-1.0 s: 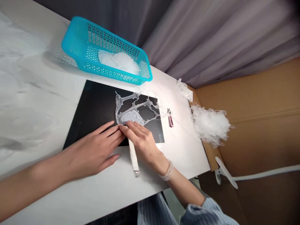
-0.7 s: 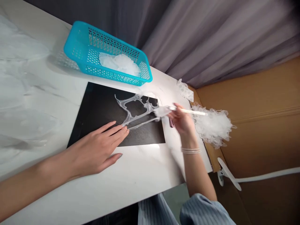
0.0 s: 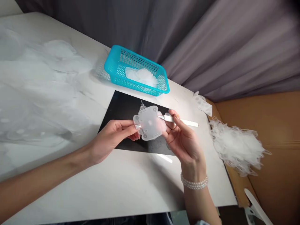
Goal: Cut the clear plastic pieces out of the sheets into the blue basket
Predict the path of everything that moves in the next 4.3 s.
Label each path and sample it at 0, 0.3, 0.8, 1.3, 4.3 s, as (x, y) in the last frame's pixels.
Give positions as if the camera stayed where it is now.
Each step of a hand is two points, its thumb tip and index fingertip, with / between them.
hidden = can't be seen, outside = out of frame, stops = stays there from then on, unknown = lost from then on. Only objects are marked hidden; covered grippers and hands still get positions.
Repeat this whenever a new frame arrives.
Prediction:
white craft knife: (180, 121) (177, 123) (185, 123) (186, 124) (221, 100)
clear plastic piece: (150, 123) (145, 123) (144, 126) (142, 129) hidden
left hand: (141, 124)/(141, 135) (135, 122)/(130, 137) (130, 117)/(140, 121) (135, 123)/(135, 109) outside
right hand: (174, 115)/(171, 112) (170, 117)/(166, 115) (176, 120)/(164, 128) (175, 122)/(164, 132) (198, 102)/(183, 111)

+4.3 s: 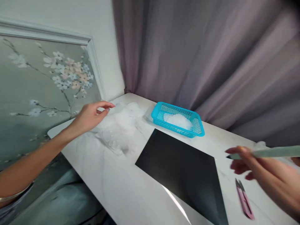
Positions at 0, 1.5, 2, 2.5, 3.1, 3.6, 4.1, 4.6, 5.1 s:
white craft knife: (267, 153) (288, 195) (218, 159) (233, 168) (214, 168) (208, 164) (205, 173) (189, 176) outside
clear molded plastic sheet: hidden (176, 129) (174, 167) (168, 168) (160, 173) (159, 174) (158, 173) (158, 172) (161, 174)
clear plastic piece: hidden hidden hidden hidden hidden hidden hidden (193, 154) (250, 176)
right hand: (230, 148)/(222, 159) (229, 164)/(245, 176) (210, 149)/(219, 155) (210, 153)/(203, 150) (193, 156)/(188, 155) (190, 155)/(186, 153) (191, 159)/(186, 159) (187, 163)/(180, 153) (273, 178)/(262, 178)

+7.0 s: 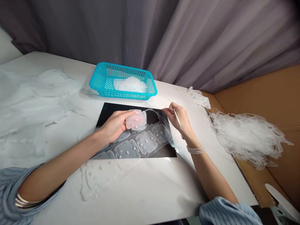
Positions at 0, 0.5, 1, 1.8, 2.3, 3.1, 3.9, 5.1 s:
white craft knife: (177, 117) (174, 119) (178, 119) (176, 117) (172, 120) (164, 85) (184, 132) (167, 144)
clear molded plastic sheet: (124, 146) (125, 146) (125, 146) (125, 146) (125, 146) (125, 146) (122, 141) (118, 141)
clear plastic piece: (136, 121) (139, 122) (143, 119) (141, 117) (142, 117) (144, 78) hidden hidden
left hand: (137, 112)/(141, 112) (134, 111)/(143, 113) (134, 109)/(143, 114) (140, 118)/(135, 97) (139, 116)/(132, 96) (131, 112)/(131, 102) (146, 138)/(152, 127) (144, 139)/(152, 131)
right hand: (163, 111)/(173, 114) (150, 118)/(164, 118) (152, 116)/(166, 117) (156, 111)/(166, 113) (149, 119)/(162, 116) (145, 78)/(158, 84) (165, 126)/(162, 127) (158, 136)/(153, 136)

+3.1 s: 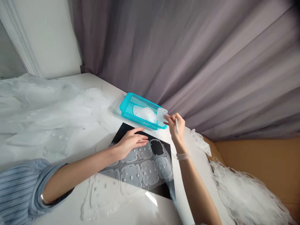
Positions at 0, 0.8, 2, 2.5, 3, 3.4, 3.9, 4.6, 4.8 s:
white craft knife: (177, 125) (187, 172) (170, 181) (159, 187) (234, 186) (208, 185) (190, 186) (189, 170) (192, 173)
clear molded plastic sheet: (129, 167) (127, 162) (125, 162) (123, 160) (124, 160) (134, 160) (134, 160) (131, 162) (134, 162)
clear plastic piece: hidden (162, 159) (162, 159) (163, 158) (198, 167) (153, 170) (153, 171) (151, 168) (152, 168)
left hand: (146, 138)/(146, 129) (150, 168)/(157, 158) (148, 168)/(156, 162) (147, 170)/(155, 164) (148, 169)/(157, 165) (162, 154)/(163, 163) (160, 166)/(161, 158) (158, 164)/(159, 164) (159, 163)/(160, 162)
right hand: (163, 116)/(171, 122) (171, 161)/(167, 160) (162, 168)/(158, 167) (158, 167)/(152, 158) (216, 166)/(212, 166) (181, 164)/(171, 157) (164, 166)/(178, 172) (181, 157)/(190, 167) (182, 160)/(189, 164)

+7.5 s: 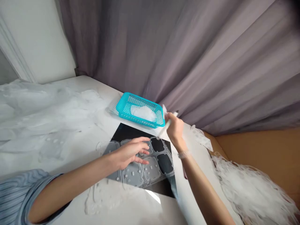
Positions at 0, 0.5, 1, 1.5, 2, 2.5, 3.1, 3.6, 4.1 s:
white craft knife: (166, 126) (173, 145) (172, 141) (164, 147) (160, 147) (160, 158) (143, 161) (197, 144) (188, 146)
clear molded plastic sheet: (129, 167) (129, 167) (137, 162) (136, 169) (133, 171) (134, 172) (133, 169) (137, 170) (141, 168)
clear plastic piece: hidden hidden hidden (144, 141) (144, 141) (144, 141) (147, 140) (171, 142) (150, 153)
left hand: (151, 145)/(151, 140) (136, 142)/(140, 136) (135, 156)/(142, 147) (139, 164)/(141, 149) (139, 163)/(143, 149) (138, 163)/(142, 149) (136, 164)/(140, 150) (140, 159)/(144, 149) (155, 150)/(155, 152)
right hand: (164, 120)/(166, 124) (172, 144)/(175, 146) (174, 139)/(174, 139) (151, 142)/(147, 140) (146, 144)/(142, 144) (147, 149)/(143, 152) (141, 149)/(136, 143) (187, 138)/(183, 138) (169, 139)/(166, 145)

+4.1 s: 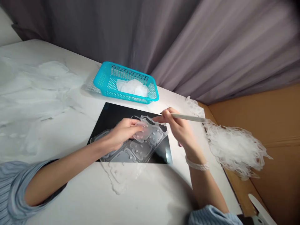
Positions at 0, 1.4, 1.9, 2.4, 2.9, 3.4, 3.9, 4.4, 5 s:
white craft knife: (185, 117) (174, 126) (176, 126) (176, 128) (173, 126) (158, 96) (172, 123) (170, 113) (171, 138)
clear molded plastic sheet: (130, 149) (130, 149) (130, 149) (130, 149) (130, 149) (130, 149) (133, 146) (129, 137) (128, 136)
clear plastic piece: (142, 131) (139, 126) (140, 126) (141, 123) (140, 123) (152, 84) hidden hidden hidden
left hand: (149, 127)/(149, 128) (137, 117)/(140, 118) (134, 116)/(139, 118) (134, 121)/(136, 113) (134, 123)/(137, 112) (133, 119)/(137, 110) (129, 124)/(132, 121) (124, 114)/(127, 113) (145, 148)/(149, 137)
right hand: (163, 113)/(160, 120) (149, 124)/(163, 124) (149, 123)/(164, 125) (153, 123)/(163, 125) (152, 121)/(162, 122) (154, 89)/(159, 92) (163, 118)/(170, 119) (167, 106)/(171, 107) (154, 131)/(150, 125)

